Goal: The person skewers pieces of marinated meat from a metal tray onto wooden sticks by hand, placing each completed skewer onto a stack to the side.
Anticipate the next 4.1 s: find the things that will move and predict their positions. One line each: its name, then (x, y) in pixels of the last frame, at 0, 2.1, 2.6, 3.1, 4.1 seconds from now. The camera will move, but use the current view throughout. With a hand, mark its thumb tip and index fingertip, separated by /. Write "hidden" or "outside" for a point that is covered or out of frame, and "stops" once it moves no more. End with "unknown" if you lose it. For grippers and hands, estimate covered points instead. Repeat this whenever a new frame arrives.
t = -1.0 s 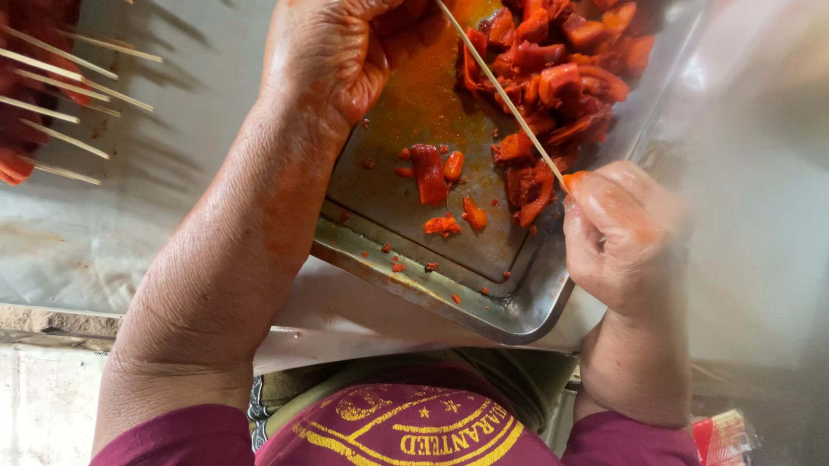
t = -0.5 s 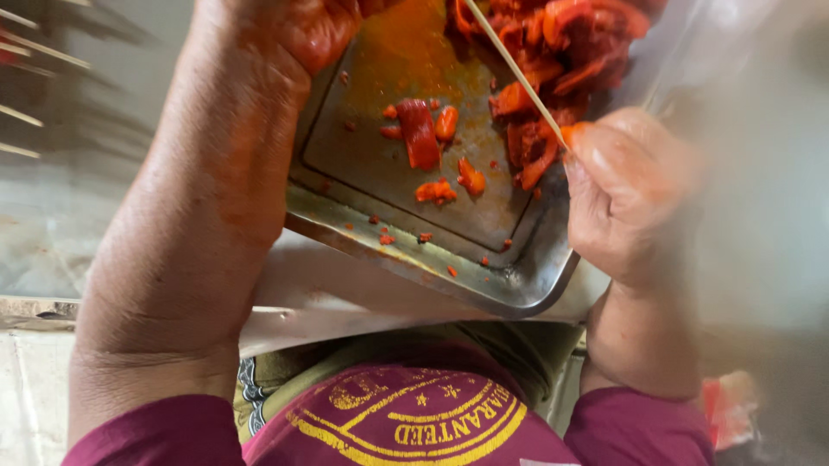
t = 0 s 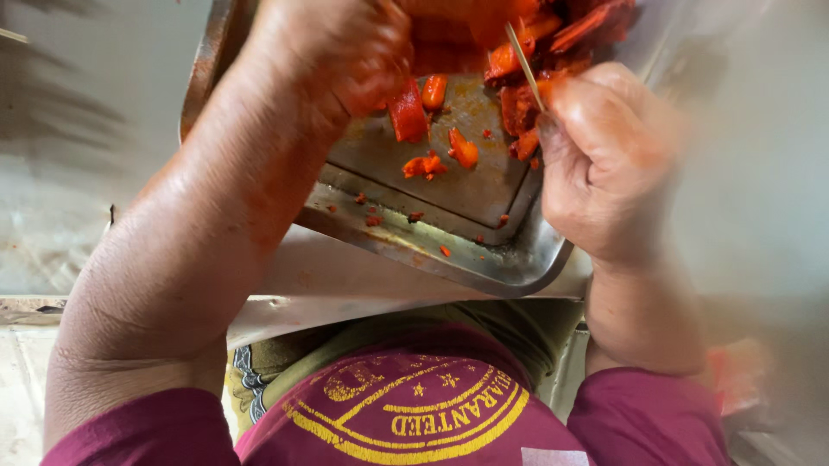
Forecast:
wooden skewer: (523, 62) outside outside outside outside
marinated meat chunk: (499, 19) (522, 58) (507, 56) (510, 58) (584, 24)
flat strip of marinated meat: (407, 110) hidden hidden outside outside
right hand: (553, 109)/(549, 113) (560, 104)/(550, 100) (546, 102)/(541, 98) (551, 95)/(546, 99) (603, 68)/(599, 71)

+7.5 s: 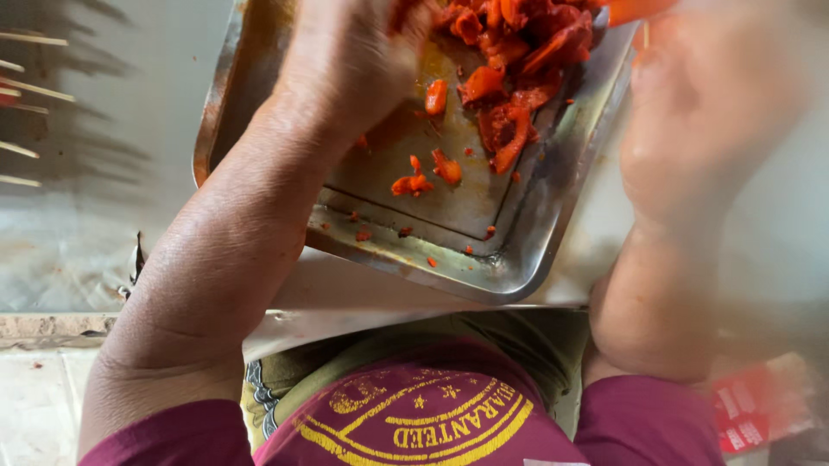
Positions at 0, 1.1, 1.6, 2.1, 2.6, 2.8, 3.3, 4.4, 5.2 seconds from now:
wooden skewer: (644, 19) outside (457, 20) (443, 9) (443, 13) outside outside outside outside
marinated meat chunk: (635, 8) (534, 61) (516, 84) (499, 82) (495, 87) (504, 76) hidden hidden hidden
flat strip of marinated meat: hidden outside (470, 28) (457, 22) (458, 27) (465, 8) hidden hidden hidden
left hand: (450, 21)/(454, 7) outside unknown
right hand: (658, 82)/(659, 75) (578, 103)/(570, 108) (558, 117)/(550, 112) (542, 120)/(534, 118) (538, 126)/(528, 119) (549, 117)/(534, 112) outside outside outside

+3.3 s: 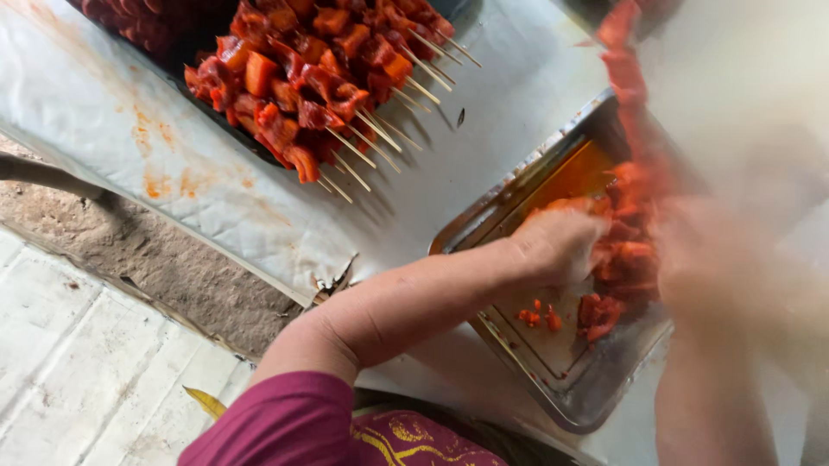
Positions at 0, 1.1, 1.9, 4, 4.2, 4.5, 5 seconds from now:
wooden skewer: (631, 104) outside outside hidden hidden hidden hidden
wooden skewer: hidden hidden hidden outside outside outside (760, 398)
left hand: (607, 256)/(611, 229) (552, 280)/(569, 249) (541, 282)/(565, 241) (614, 282)/(612, 255) (640, 276)/(642, 233) (634, 286)/(642, 252) (582, 273)/(595, 277)
right hand: (661, 222)/(662, 218) (482, 26)/(456, 18) (501, 39)/(481, 29) outside outside outside (742, 441)/(745, 436)

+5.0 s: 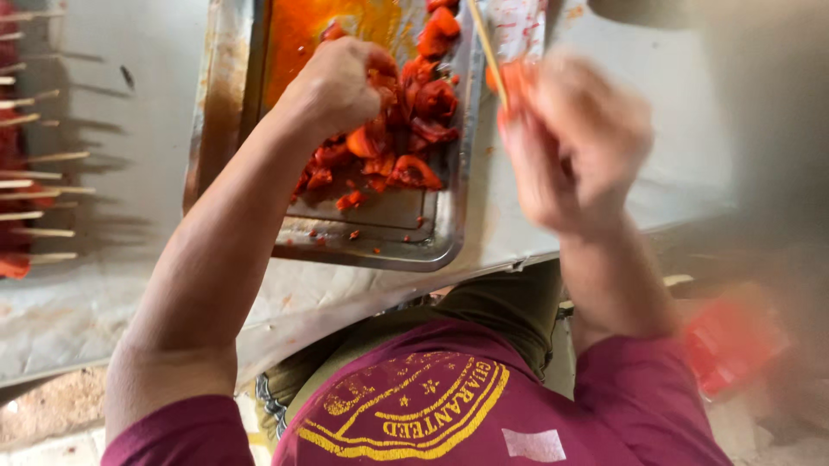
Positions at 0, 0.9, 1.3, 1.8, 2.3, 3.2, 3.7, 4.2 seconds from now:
wooden skewer: (487, 49) (332, 96) (336, 68) (368, 149) (337, 96) (317, 97) (337, 103) (419, 43)
marinated meat cube: (376, 67) (289, 36) (286, 38) (289, 42) (284, 41) (282, 67) (303, 78) (413, 42)
left hand: (371, 85)/(392, 73) (246, 33)/(270, 10) (253, 32)/(271, 18) (251, 36)/(272, 18) (247, 36)/(269, 19) (261, 42)/(270, 40) (300, 74)/(309, 75) (329, 62)/(329, 51)
right hand: (518, 111)/(511, 105) (398, 140)/(380, 137) (394, 127)/(381, 125) (388, 106)/(394, 98) (393, 139)/(380, 135) (374, 142)/(361, 135) (401, 140)/(377, 134) (446, 63)/(442, 68)

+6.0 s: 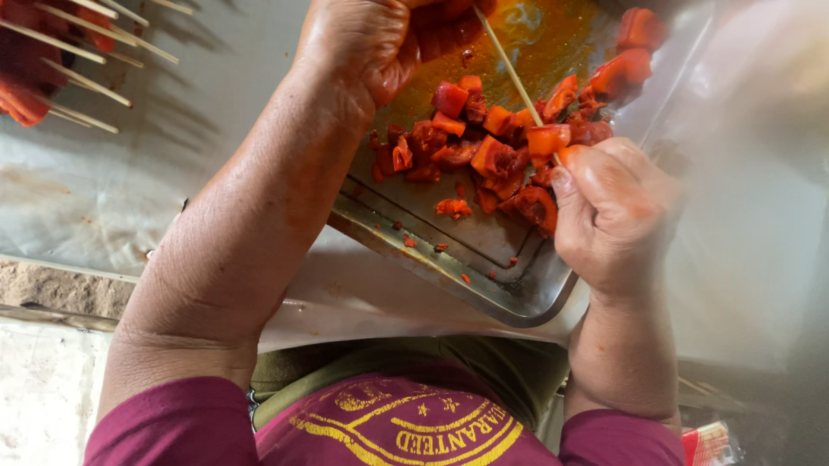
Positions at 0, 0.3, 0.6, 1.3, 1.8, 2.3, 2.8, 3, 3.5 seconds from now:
wooden skewer: (508, 67) (513, 82) (530, 88) (604, 98) (570, 91) (513, 76) (499, 75) (494, 76) (521, 95)
marinated meat cube: (548, 140) (546, 142) (549, 140) (610, 119) (590, 135) (560, 149) (547, 152) (535, 156) (536, 144)
orange marinated meat piece: (453, 10) (462, 21) (521, 84) (597, 92) (575, 106) (540, 126) (526, 129) (520, 130) (530, 116)
marinated meat piece: hidden hidden hidden (479, 110) (449, 60) (449, 40) (450, 20) (452, 21) (520, 71)
left hand: outside outside (510, 54)/(525, 53) (452, 128)/(484, 115) (461, 6)/(457, 27) unknown
right hand: (564, 166)/(564, 169) (560, 167)/(561, 171) (569, 172)/(562, 166) (627, 161)/(621, 158) (603, 159)/(601, 164) (574, 171)/(574, 173) (560, 177)/(560, 179) (548, 183)/(547, 183) (559, 165)/(560, 173)

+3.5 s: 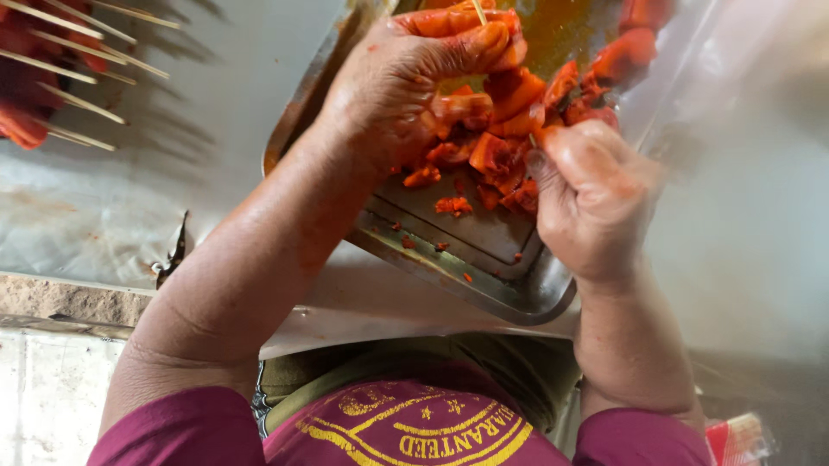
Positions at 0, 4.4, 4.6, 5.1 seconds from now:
wooden skewer: (503, 71) (631, 117) (628, 119) hidden
left hand: (484, 34)/(493, 40) (464, 79)/(459, 69) (428, 150)/(436, 141) (452, 157)/(462, 136)
right hand: (545, 143)/(547, 151) (647, 166)/(653, 154) stops

